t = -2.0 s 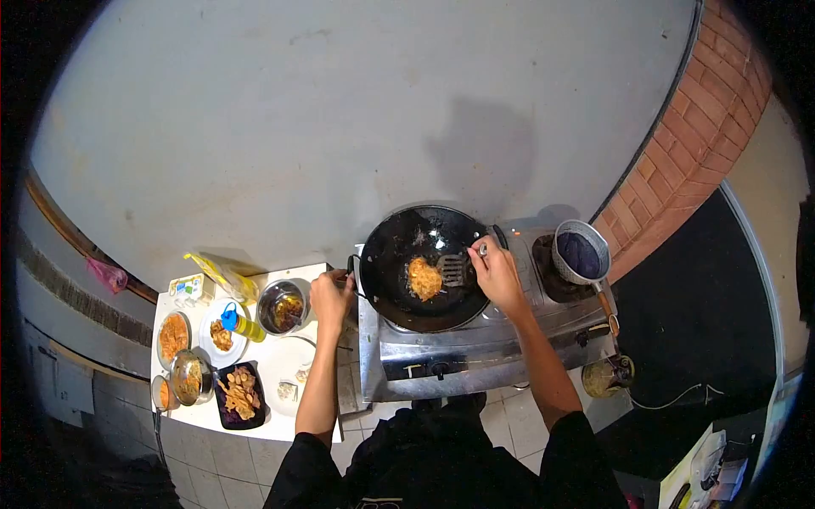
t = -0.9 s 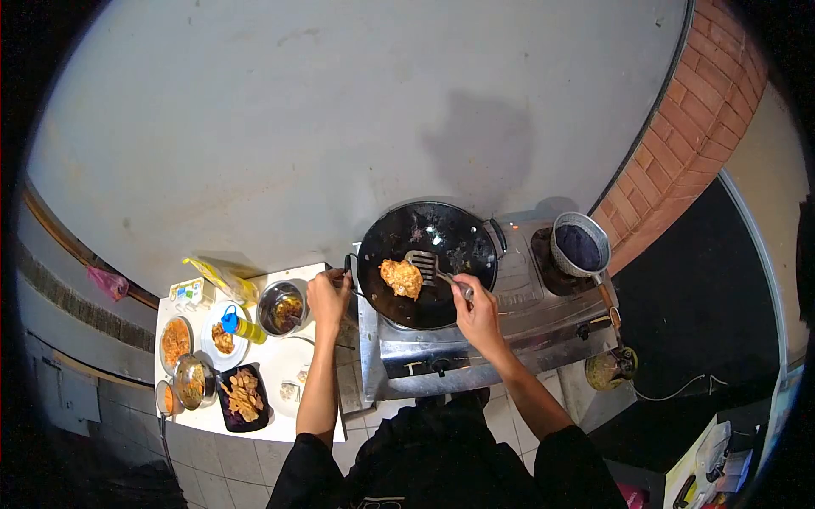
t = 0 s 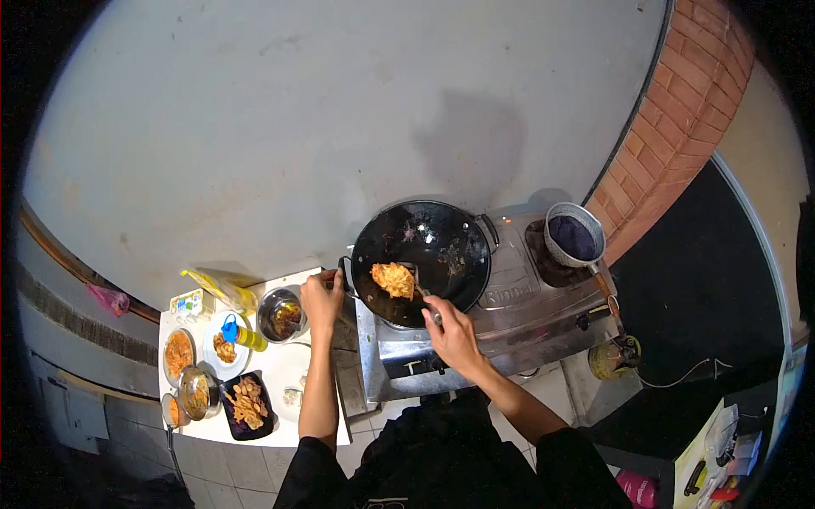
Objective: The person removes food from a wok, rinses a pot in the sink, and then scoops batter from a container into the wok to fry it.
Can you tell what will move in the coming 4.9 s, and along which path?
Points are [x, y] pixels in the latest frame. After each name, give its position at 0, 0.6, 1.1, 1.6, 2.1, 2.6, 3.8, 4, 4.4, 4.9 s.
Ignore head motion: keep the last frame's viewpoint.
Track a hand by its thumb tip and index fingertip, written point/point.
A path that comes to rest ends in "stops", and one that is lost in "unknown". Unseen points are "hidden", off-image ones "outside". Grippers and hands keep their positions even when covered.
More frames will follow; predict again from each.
slotted metal spatula: [420, 291] [419, 304] [416, 305] [417, 307] [420, 312] stops
right hand: [426, 314]/[429, 300] [423, 339]/[422, 321] [421, 343]/[421, 324] [417, 350]/[420, 330] [421, 356]/[425, 336] [420, 360]/[424, 340] [420, 365]/[422, 347] [422, 363]/[422, 347] [422, 360]/[426, 341] [423, 358]/[425, 340]

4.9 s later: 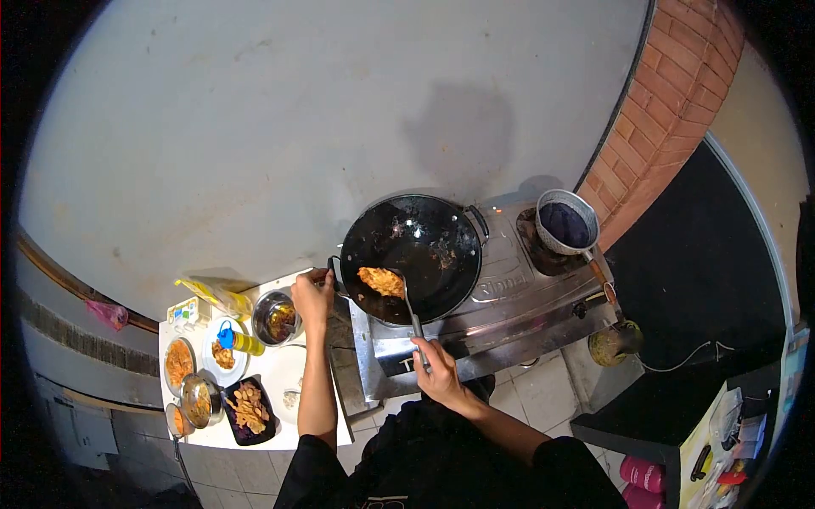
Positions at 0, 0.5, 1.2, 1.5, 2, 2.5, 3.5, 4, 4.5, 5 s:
golden fried fritter: [381, 281] [378, 282] [380, 282] [377, 283] [378, 284] [379, 285] [380, 286] [383, 284] [389, 265] [286, 302]
slotted metal spatula: [411, 310] [408, 313] [411, 307] [407, 313] [408, 314] [409, 313] [414, 310] [425, 299] [438, 280] [341, 312]
left hand: [328, 273]/[323, 273] [329, 272]/[324, 272] [327, 269]/[320, 273] [327, 270]/[320, 274] [326, 271]/[320, 274] [329, 273]/[323, 273] [329, 274]/[323, 271] [329, 276]/[323, 275] [316, 293]/[309, 290] [274, 378]/[277, 375]
right hand: [414, 355]/[415, 337] [414, 359]/[412, 344] [417, 349]/[418, 332] [414, 361]/[411, 345] [414, 361]/[414, 344] [416, 358]/[416, 340] [421, 349]/[422, 332] [450, 306]/[444, 298] [478, 284]/[468, 278] [386, 310]/[372, 302]

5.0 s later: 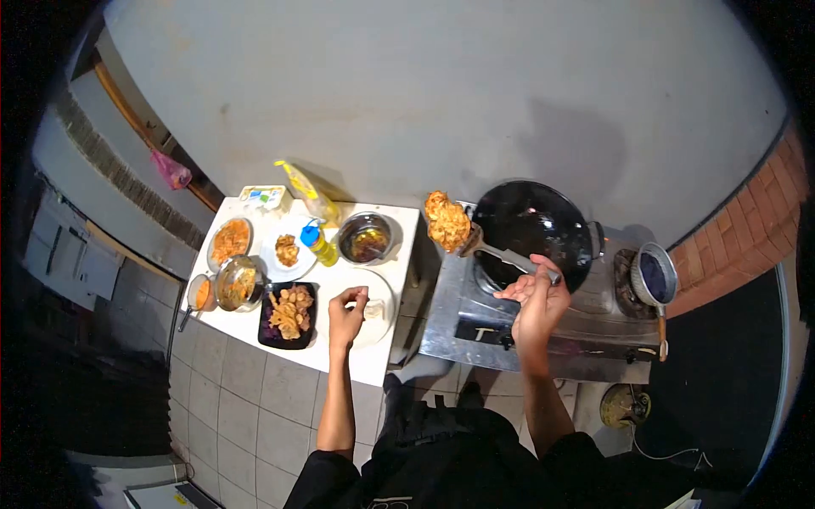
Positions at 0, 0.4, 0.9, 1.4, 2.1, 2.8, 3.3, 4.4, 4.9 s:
golden fried fritter: [447, 221] [349, 218] [346, 225] [350, 226] [353, 227] [351, 223] [351, 222] [354, 215] [359, 215]
slotted metal spatula: [499, 253] [380, 245] [366, 251] [370, 251] [374, 248] [371, 247] [372, 246] [378, 239] [382, 240]
left hand: [366, 291]/[367, 290] [309, 316]/[312, 316] [307, 319]/[311, 315] [310, 321]/[314, 315] [319, 323]/[323, 315] [324, 318]/[327, 314] [325, 315]/[329, 312] [390, 263]/[399, 259] [382, 256]/[390, 255]
right hand: [542, 268]/[531, 257] [410, 262]/[407, 254] [383, 268]/[383, 259] [383, 270]/[384, 260] [383, 263]/[385, 256] [390, 263]/[389, 256] [391, 260]/[388, 253] [402, 255]/[399, 251] [406, 257]/[405, 253]

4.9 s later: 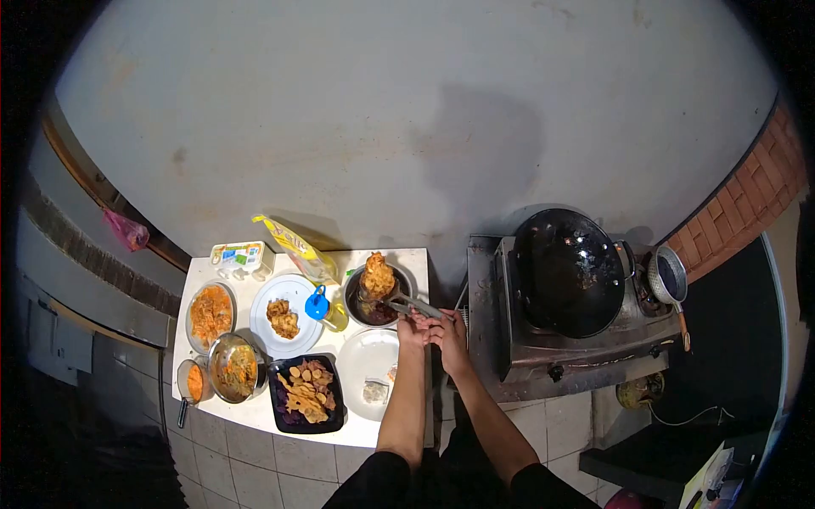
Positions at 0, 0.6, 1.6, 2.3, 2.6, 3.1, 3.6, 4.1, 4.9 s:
metal spoon: [399, 308] [388, 309] [379, 315] [356, 320] [356, 318] stops
left hand: [398, 310]/[410, 309] [392, 310]/[397, 306] [378, 331]/[378, 336] [351, 329]/[347, 331] [351, 329]/[345, 328] stops
right hand: [444, 317]/[440, 311] [439, 313]/[433, 309] [442, 315]/[438, 310] [442, 320]/[437, 317] [440, 319]/[435, 317] [439, 313]/[435, 311] [442, 304]/[438, 302] [443, 295]/[437, 295] [444, 286]/[438, 289]

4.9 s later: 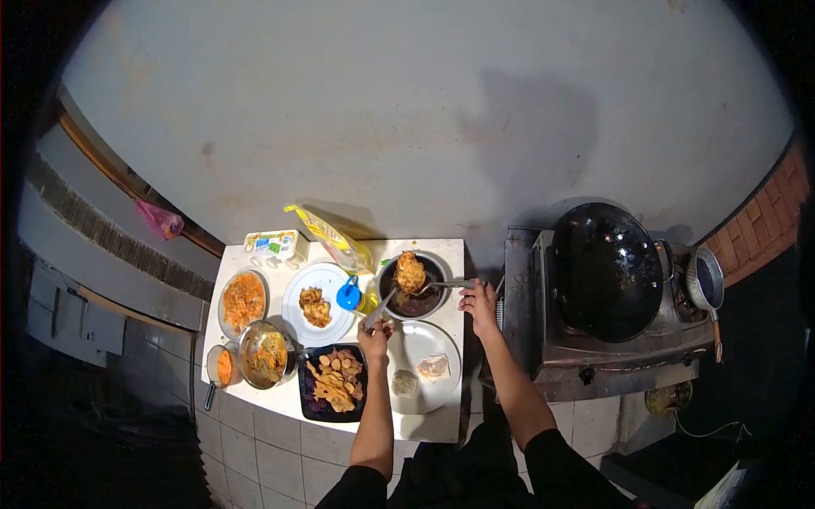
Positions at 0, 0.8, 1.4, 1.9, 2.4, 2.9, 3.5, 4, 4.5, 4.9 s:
saucepan of purple sweet potatoes: [705, 279] [705, 279] [705, 279] [705, 279] [705, 279] [704, 281] [702, 280] [704, 281] [725, 285] [691, 355]
left hand: [377, 318]/[372, 315] [377, 322]/[368, 322] [430, 347]/[432, 352] [558, 419]/[559, 408] [674, 425]/[670, 425] [689, 401]/[684, 402] [686, 398]/[682, 397] [686, 399]/[682, 398] [688, 405]/[684, 404] [670, 451]/[663, 434]
right hand: [477, 279]/[472, 281] [472, 281]/[473, 287] [467, 347]/[463, 348] [569, 423]/[566, 429] [726, 362]/[731, 357] [704, 337]/[702, 342] [702, 333]/[703, 336] [704, 330]/[706, 335] [725, 348]/[727, 360] [675, 432]/[669, 443]

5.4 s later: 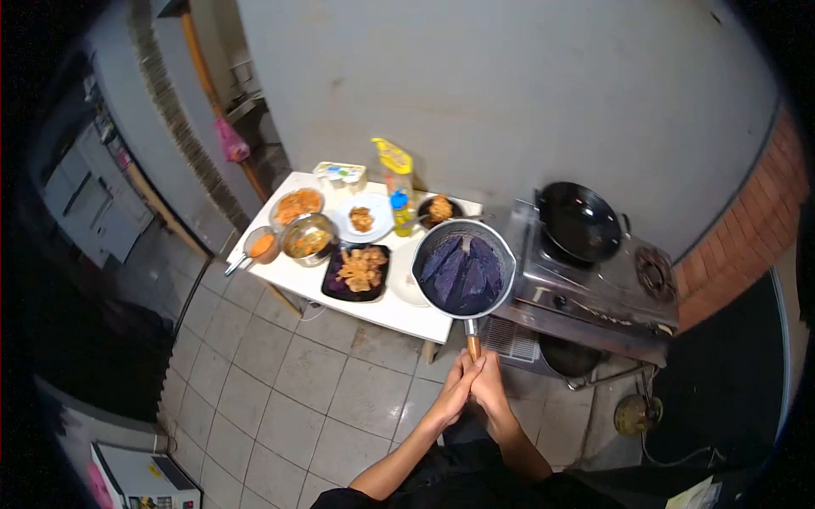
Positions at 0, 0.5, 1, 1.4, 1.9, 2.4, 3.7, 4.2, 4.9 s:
saucepan of purple sweet potatoes: [463, 268] [284, 217] [215, 202] [202, 191] [226, 197] [303, 330] outside outside outside
left hand: [479, 360]/[476, 349] [297, 270]/[307, 272] [211, 240]/[220, 238] [190, 222]/[197, 224] [202, 244]/[210, 245] [243, 370]/[263, 374] outside outside outside
right hand: [463, 351]/[463, 361] [294, 272]/[299, 283] [214, 241]/[216, 248] [199, 232]/[201, 237] [203, 246]/[206, 247] [243, 362]/[249, 365] outside outside unknown

